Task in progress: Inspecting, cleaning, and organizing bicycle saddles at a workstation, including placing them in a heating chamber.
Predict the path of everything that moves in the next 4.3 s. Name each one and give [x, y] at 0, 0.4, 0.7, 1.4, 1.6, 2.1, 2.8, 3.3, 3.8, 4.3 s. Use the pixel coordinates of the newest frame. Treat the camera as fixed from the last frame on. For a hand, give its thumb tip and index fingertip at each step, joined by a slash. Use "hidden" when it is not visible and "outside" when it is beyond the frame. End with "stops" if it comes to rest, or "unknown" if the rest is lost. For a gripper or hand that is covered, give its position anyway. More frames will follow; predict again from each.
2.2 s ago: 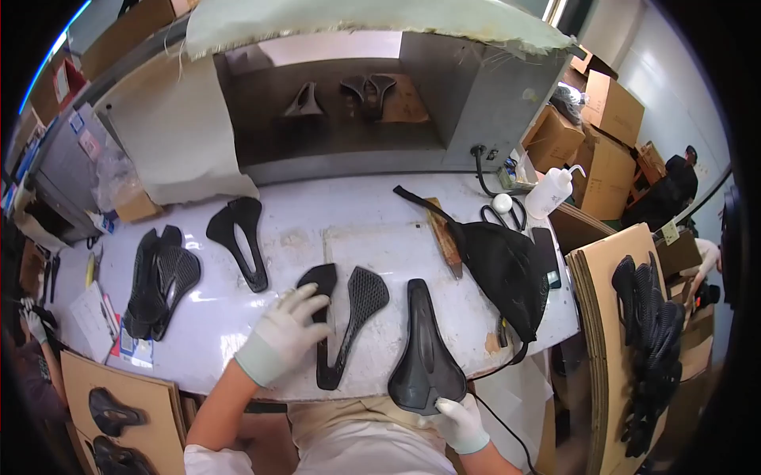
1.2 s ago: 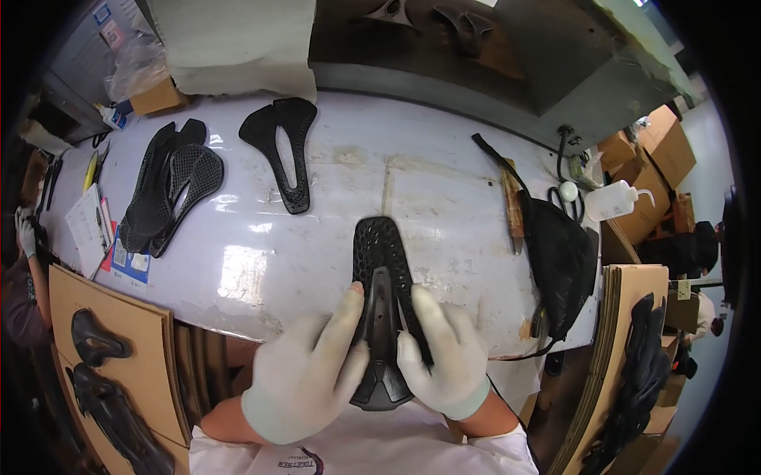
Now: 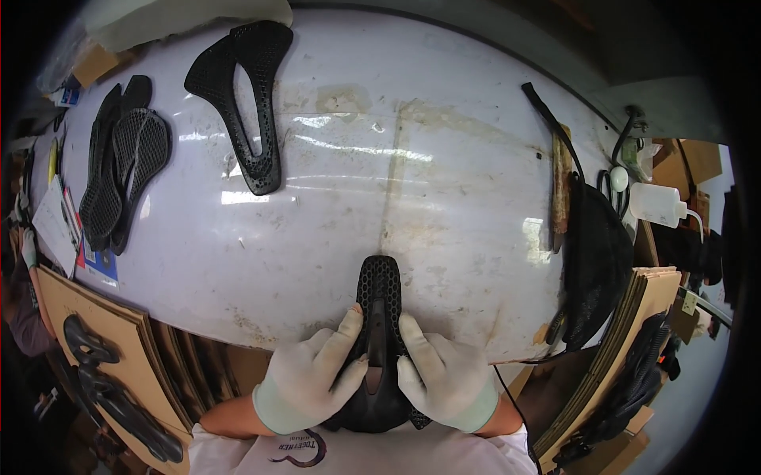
black honeycomb saddle pad: [377, 350] [379, 351] [379, 349] [378, 362] [377, 364] [378, 366] [378, 361] [378, 360] [382, 358] [367, 358]
left hand: [358, 360]/[356, 309] [359, 355]/[357, 304] [361, 353]/[357, 301] [369, 325]/[384, 265] [368, 317]/[381, 260] [371, 314]/[383, 262] [370, 313]/[384, 261] [371, 309]/[381, 263] [370, 316]/[386, 266] [333, 435]/[346, 384]
right hand: [404, 361]/[407, 315] [399, 365]/[404, 316] [395, 364]/[402, 316] [393, 345]/[408, 301] [404, 414]/[407, 372] [408, 430]/[400, 400] [410, 421]/[393, 400] [398, 442]/[391, 402] [403, 400]/[390, 391] [405, 401]/[394, 387]

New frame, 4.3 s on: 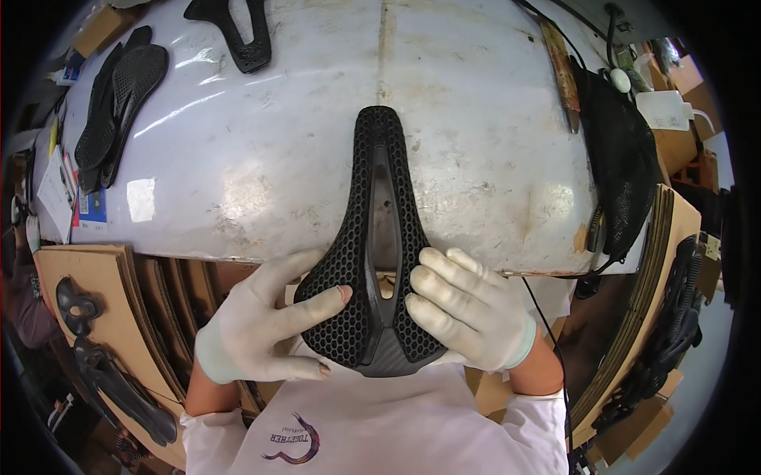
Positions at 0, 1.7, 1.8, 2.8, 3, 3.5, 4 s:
black saddle shell with rails: [380, 261] [384, 257] [384, 257] [372, 322] [388, 348] [387, 352] [375, 338]
black honeycomb saddle pad: [378, 255] [384, 251] [383, 251] [371, 322] [386, 351] [385, 355] [374, 330]
left hand: [337, 373]/[351, 290] [342, 328]/[365, 314] [345, 329]/[369, 314] [368, 318]/[358, 253] [382, 351]/[371, 273] [381, 366]/[377, 283] [376, 362]/[383, 315]
right hand: [433, 322]/[417, 298] [428, 327]/[413, 305] [426, 329]/[412, 307] [421, 384]/[404, 365] [432, 380]/[427, 314] [396, 361]/[385, 296] [385, 380]/[380, 301]

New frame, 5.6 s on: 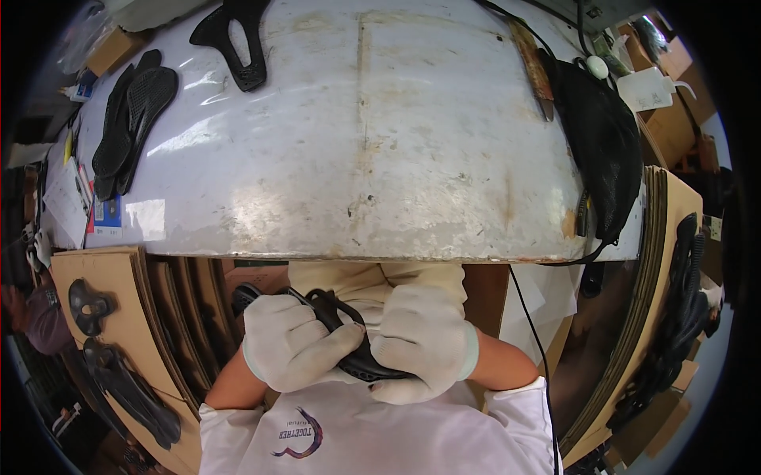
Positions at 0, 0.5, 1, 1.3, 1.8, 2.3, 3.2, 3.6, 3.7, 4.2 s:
black saddle shell with rails: [335, 323] [322, 313] [322, 332] [320, 326] [337, 334] [346, 326] [347, 321] [379, 277] [402, 252] [386, 257]
black honeycomb saddle pad: [351, 360] [352, 350] [316, 355] [316, 343] [332, 347] [343, 345] [340, 352] [371, 325] [391, 298] [377, 302]
left hand: [343, 350]/[356, 326] [346, 335]/[363, 308] [154, 365]/[211, 311] [201, 367]/[253, 324] [228, 362]/[275, 329] [255, 346]/[291, 322] [319, 386]/[314, 335] [360, 364]/[360, 297] [369, 329]/[361, 282] [331, 318]/[342, 292]
right hand: [363, 391]/[403, 358] [349, 368]/[392, 347] [412, 365]/[446, 343] [440, 358]/[452, 331] [449, 375]/[463, 336] [421, 371]/[442, 331] [376, 359]/[408, 311] [392, 338]/[452, 297] [404, 321]/[469, 290] [401, 319]/[477, 299]

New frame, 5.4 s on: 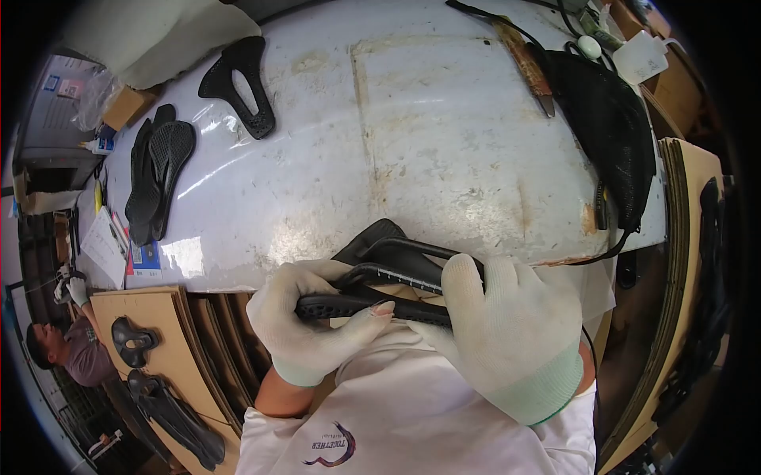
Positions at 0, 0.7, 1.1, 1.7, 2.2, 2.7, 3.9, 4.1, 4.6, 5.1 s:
black saddle shell with rails: [395, 271] [388, 264] [394, 263] [409, 250] [395, 263] [410, 249] [361, 257] [361, 257] [376, 246] [410, 339]
black honeycomb saddle pad: [380, 310] [376, 294] [383, 289] [408, 279] [399, 294] [405, 260] [353, 239] [354, 240] [366, 241] [403, 339]
left hand: [389, 305]/[322, 297] [375, 308]/[346, 281] [368, 304]/[362, 267] [382, 327]/[390, 265] [393, 316]/[357, 290] [395, 302]/[336, 204] [382, 342]/[305, 224] [383, 343]/[307, 221] [384, 307]/[350, 235] [369, 378]/[398, 347]
right hand: [448, 298]/[473, 285] [420, 301]/[473, 277] [419, 303]/[478, 273] [438, 294]/[486, 248] [413, 312]/[476, 268] [436, 283]/[482, 245] [428, 319]/[384, 282] [453, 297]/[385, 288] [389, 346]/[385, 284] [439, 359]/[429, 306]

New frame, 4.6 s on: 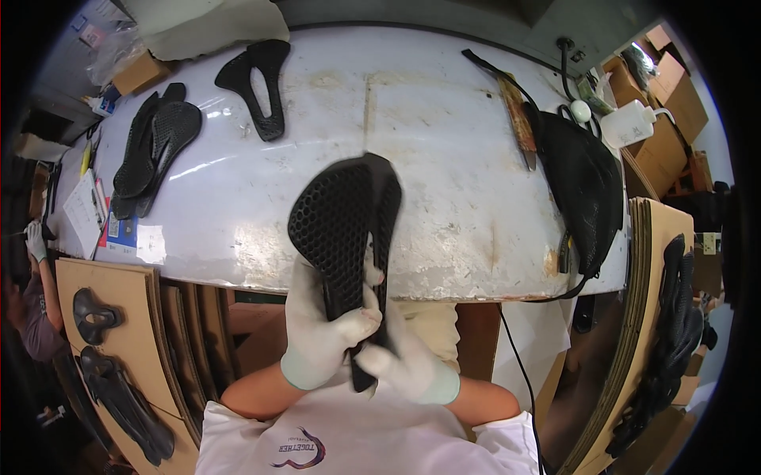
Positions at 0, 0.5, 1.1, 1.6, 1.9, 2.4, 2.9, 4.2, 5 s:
black saddle shell with rails: [359, 261] [383, 348] [374, 344] [373, 333] [390, 309] stops
black honeycomb saddle pad: [351, 255] [377, 347] [364, 372] [361, 361] [401, 338] [412, 335] [419, 335] [402, 350] [425, 342]
left hand: [363, 316]/[338, 247] [340, 382]/[368, 356] [347, 390]/[353, 361] [353, 379]/[359, 344] [391, 366]/[399, 320] [399, 368]/[408, 319] [403, 370]/[406, 324] [405, 372]/[402, 331] [385, 358]/[394, 323]
right hand: [361, 353]/[358, 299] [411, 365]/[405, 318] [388, 396]/[397, 360] [388, 384]/[384, 342] [392, 355]/[420, 300] [401, 345]/[434, 297] [417, 340]/[435, 308] [406, 348]/[425, 328] [405, 367]/[424, 327]

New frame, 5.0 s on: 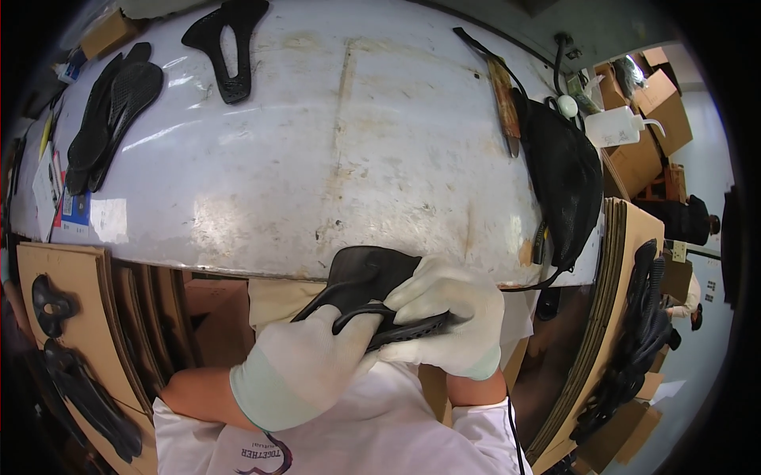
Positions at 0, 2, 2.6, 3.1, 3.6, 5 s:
black saddle shell with rails: [366, 297] [355, 343] [358, 348] [364, 346] [360, 348] [318, 180]
black honeycomb saddle pad: [398, 332] [354, 349] [356, 353] [361, 351] [359, 352] [320, 172]
left hand: [354, 349]/[364, 310] [343, 340]/[344, 297] [348, 356]/[346, 299] [358, 353]/[359, 301] [360, 331]/[346, 316] [251, 181]/[272, 140]
right hand: [377, 360]/[399, 318] [383, 310]/[385, 299] [373, 345]/[383, 299] [376, 340]/[386, 308] [389, 316]/[381, 314] [394, 270]/[387, 264]

